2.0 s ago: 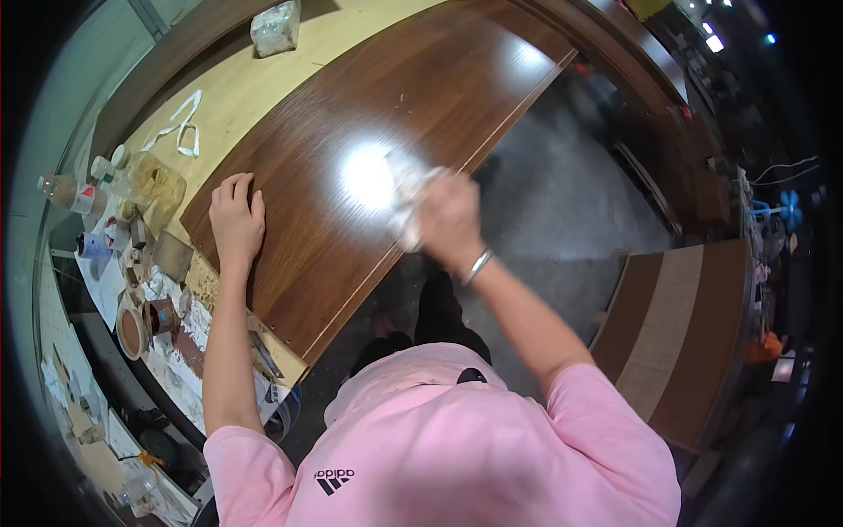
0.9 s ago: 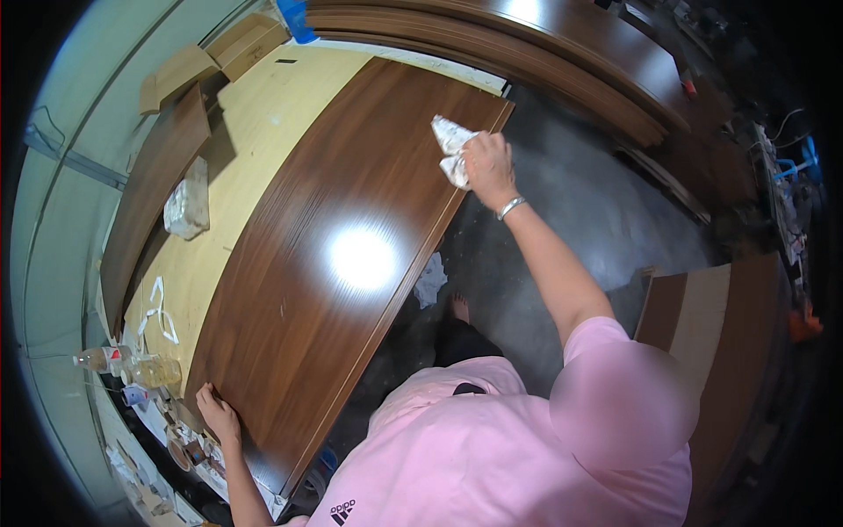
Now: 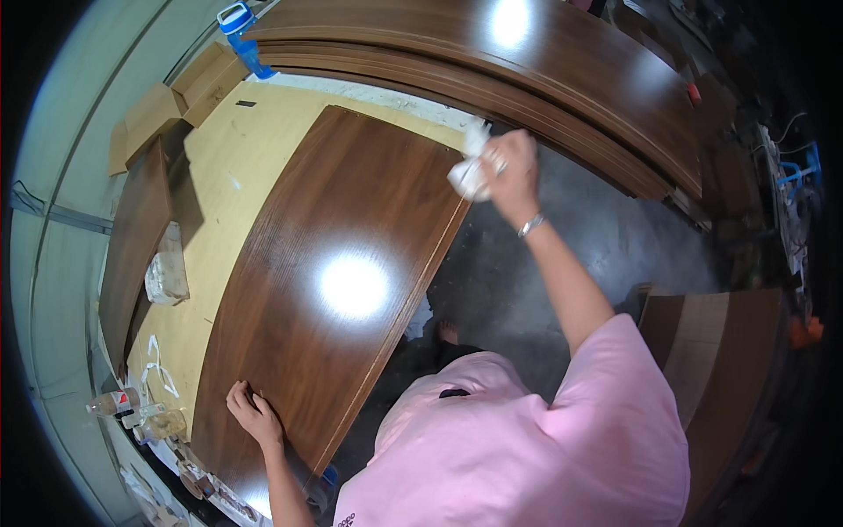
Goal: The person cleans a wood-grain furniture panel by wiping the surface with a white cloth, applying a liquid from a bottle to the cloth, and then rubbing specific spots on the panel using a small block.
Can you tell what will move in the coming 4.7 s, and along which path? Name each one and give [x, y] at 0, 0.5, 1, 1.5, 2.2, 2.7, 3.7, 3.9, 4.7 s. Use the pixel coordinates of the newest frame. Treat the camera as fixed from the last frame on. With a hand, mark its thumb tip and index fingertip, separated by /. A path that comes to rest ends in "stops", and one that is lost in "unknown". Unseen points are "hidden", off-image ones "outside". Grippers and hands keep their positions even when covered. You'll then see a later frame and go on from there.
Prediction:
stained white cloth: [472, 165] [460, 202] [474, 185] [480, 173] [469, 174] [472, 169] [470, 168] [457, 193] [357, 285]
left hand: [254, 399]/[244, 385] [255, 399]/[245, 385] [253, 399]/[243, 385] [252, 395]/[243, 382] [254, 396]/[245, 382] [255, 393]/[246, 379] [258, 392]/[249, 381] [257, 395]/[247, 382] [328, 288]/[334, 291]
right hand: [483, 161]/[488, 151] [463, 211]/[473, 209] [472, 189]/[486, 190] [481, 167]/[493, 169] [475, 181]/[480, 176] [479, 169]/[483, 162] [478, 167]/[481, 161] [459, 200]/[462, 195] [391, 248]/[389, 248]

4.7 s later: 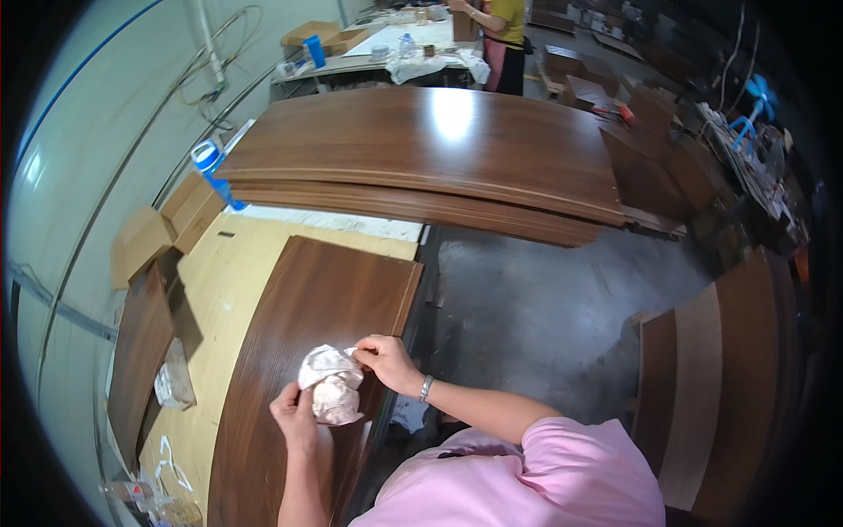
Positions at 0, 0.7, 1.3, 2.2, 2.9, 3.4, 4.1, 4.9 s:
stained white cloth: [332, 383] [294, 266] [368, 275] [242, 370] [245, 373] [304, 249] [229, 408] [267, 474]
left hand: [308, 388]/[313, 391] [316, 279]/[308, 259] [383, 303]/[384, 271] [262, 382]/[251, 364] [267, 387]/[253, 367] [323, 262]/[317, 240] [246, 412]/[230, 398] [299, 481]/[282, 464]
right hand: [354, 350]/[353, 351] [357, 423]/[351, 411] [364, 420]/[356, 408] [364, 257]/[366, 251] [338, 293]/[343, 260] [343, 281]/[351, 250] [352, 273]/[359, 261] [361, 255]/[365, 232]

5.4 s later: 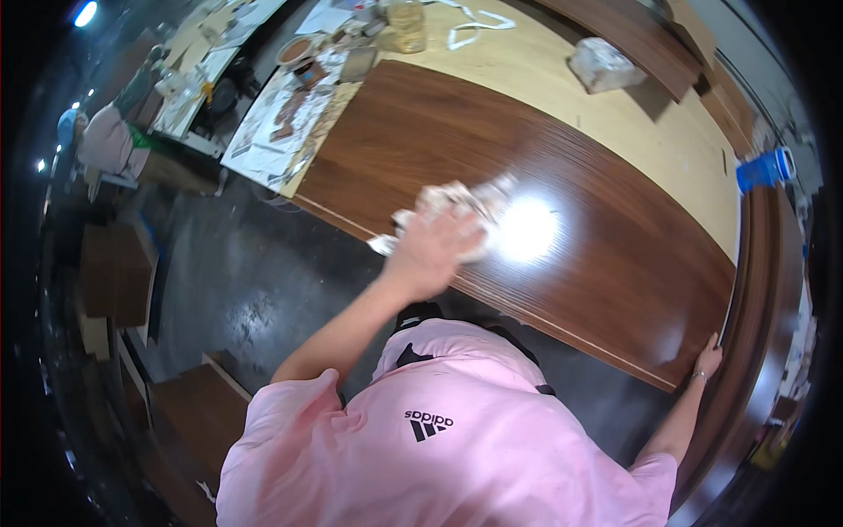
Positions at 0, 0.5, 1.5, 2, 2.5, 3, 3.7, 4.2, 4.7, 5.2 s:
stained white cloth: [454, 217] [445, 199] [643, 251] [647, 256] [645, 251] [644, 251] [644, 251] [643, 252] [641, 245] [647, 251]
small flat scraper blade: hidden hidden [481, 186] [545, 199] [541, 196] [530, 204] [525, 207] [521, 212] [495, 202] [317, 136]
left hand: [455, 257]/[478, 234] [423, 169]/[424, 146] [479, 167]/[483, 163] [529, 191]/[542, 191] [529, 187]/[539, 188] [517, 196]/[525, 195] [511, 200]/[519, 198] [506, 207]/[514, 206] [483, 197]/[493, 191] [308, 143]/[310, 134]
right hand: [715, 331]/[712, 347] [659, 228]/[675, 217] [629, 258]/[644, 244] [626, 256]/[641, 245] [621, 251]/[635, 242] [621, 250]/[635, 241] [622, 250]/[636, 242] [621, 251]/[637, 242] [621, 252]/[637, 241] [637, 263]/[652, 249]

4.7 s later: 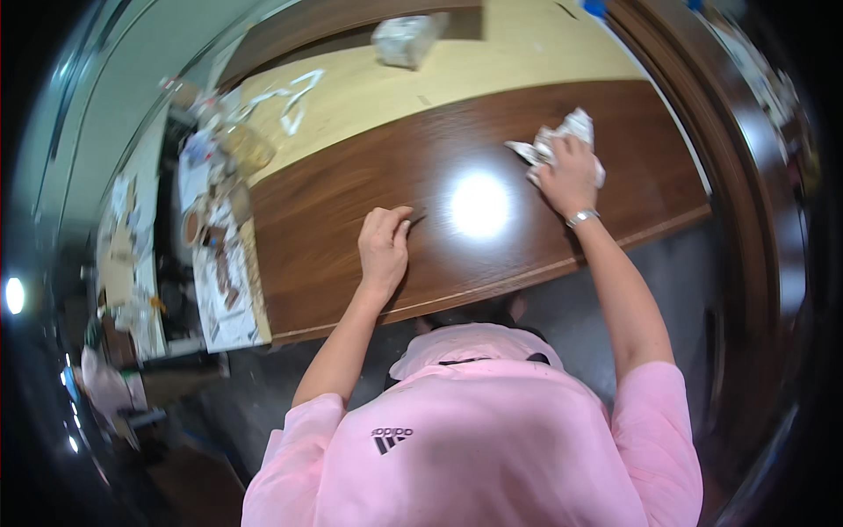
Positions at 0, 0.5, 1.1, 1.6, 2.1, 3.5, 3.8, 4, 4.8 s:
stained white cloth: [560, 145] [570, 145] [574, 145] [573, 146] [440, 179] [355, 237] [307, 213] [332, 262] [330, 268]
small flat scraper blade: [416, 220] [260, 273] [272, 222] [258, 249] [393, 193] hidden hidden hidden hidden
left hand: [405, 224]/[408, 214] [258, 284]/[255, 276] [270, 230]/[270, 222] [253, 255]/[251, 245] [395, 212]/[389, 197] [328, 258]/[321, 224] [279, 223]/[272, 215] [302, 312]/[297, 302] [287, 268]/[283, 264]
right hand: [550, 166]/[554, 146] [570, 161]/[573, 139] [574, 160]/[577, 140] [573, 161]/[577, 140] [458, 144]/[444, 157] [407, 194]/[440, 172] [399, 246]/[393, 216] [424, 294]/[421, 279] [338, 255]/[343, 250]

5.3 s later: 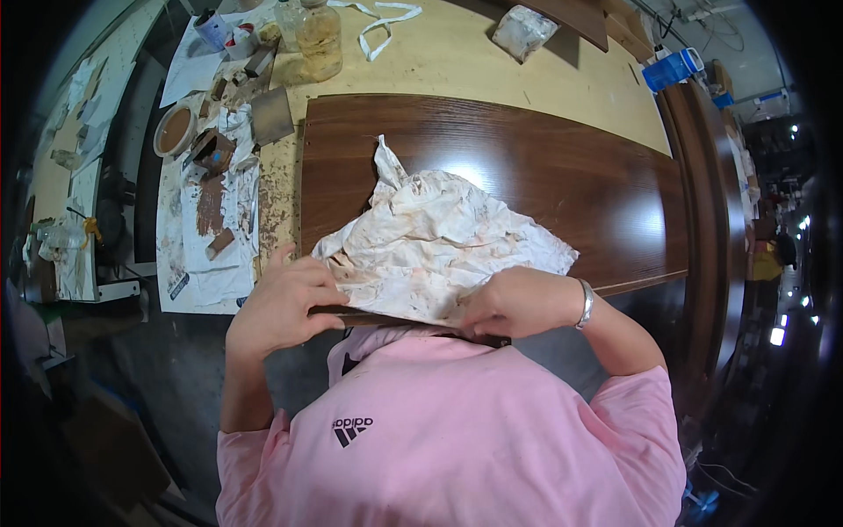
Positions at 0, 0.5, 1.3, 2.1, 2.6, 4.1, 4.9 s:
stained white cloth: [432, 245] [426, 244] [404, 216] [395, 202] [406, 271] [351, 159] [320, 203]
wide plastic bottle of yellow liquid: [317, 40] [317, 40] [317, 40] [317, 40] [317, 40] [431, 79] [334, 34]
left hand: [337, 326]/[343, 302] [365, 316]/[373, 293] [378, 192]/[376, 171] [360, 189]/[327, 146] [405, 263]/[413, 235] [305, 136]/[331, 123] [266, 208]/[290, 181]
right hand: [481, 337]/[481, 334] [426, 232]/[442, 226] [406, 198]/[416, 174] [426, 205]/[426, 197] [375, 89]/[375, 78] [445, 84]/[416, 64] [328, 63]/[337, 21]

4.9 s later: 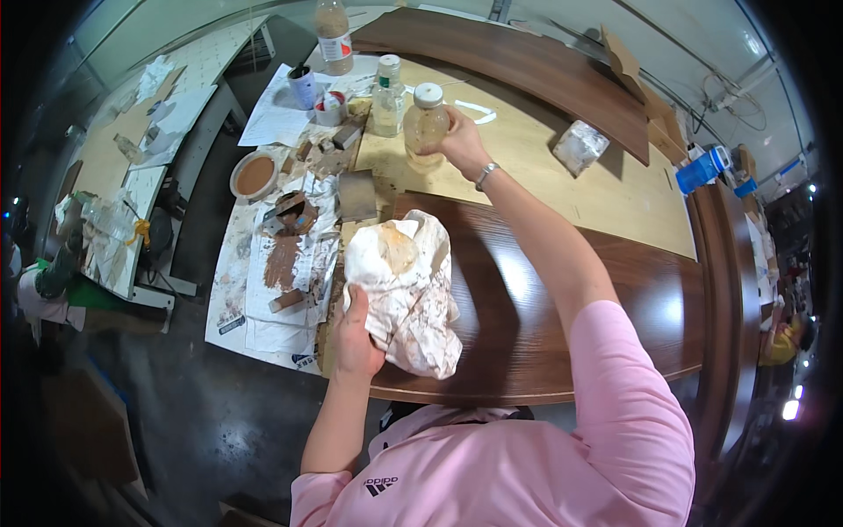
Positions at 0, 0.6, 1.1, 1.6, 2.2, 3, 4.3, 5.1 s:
stained white cloth: [403, 290] [466, 326] [529, 309] [568, 292] [546, 303] [453, 360] [516, 290] [649, 383]
left hand: [356, 285]/[375, 263] [481, 380]/[511, 349] [533, 346]/[560, 320] [584, 322]/[596, 294] [560, 329]/[555, 303] [467, 388]/[457, 367] [564, 312]/[564, 288] [651, 406]/[660, 408]
right hand: [415, 155]/[426, 114] [588, 204]/[597, 189] [663, 315]/[672, 304] [660, 313]/[671, 302] [660, 313]/[670, 301] [663, 308]/[672, 296] [670, 316]/[678, 304] [664, 431]/[661, 426]

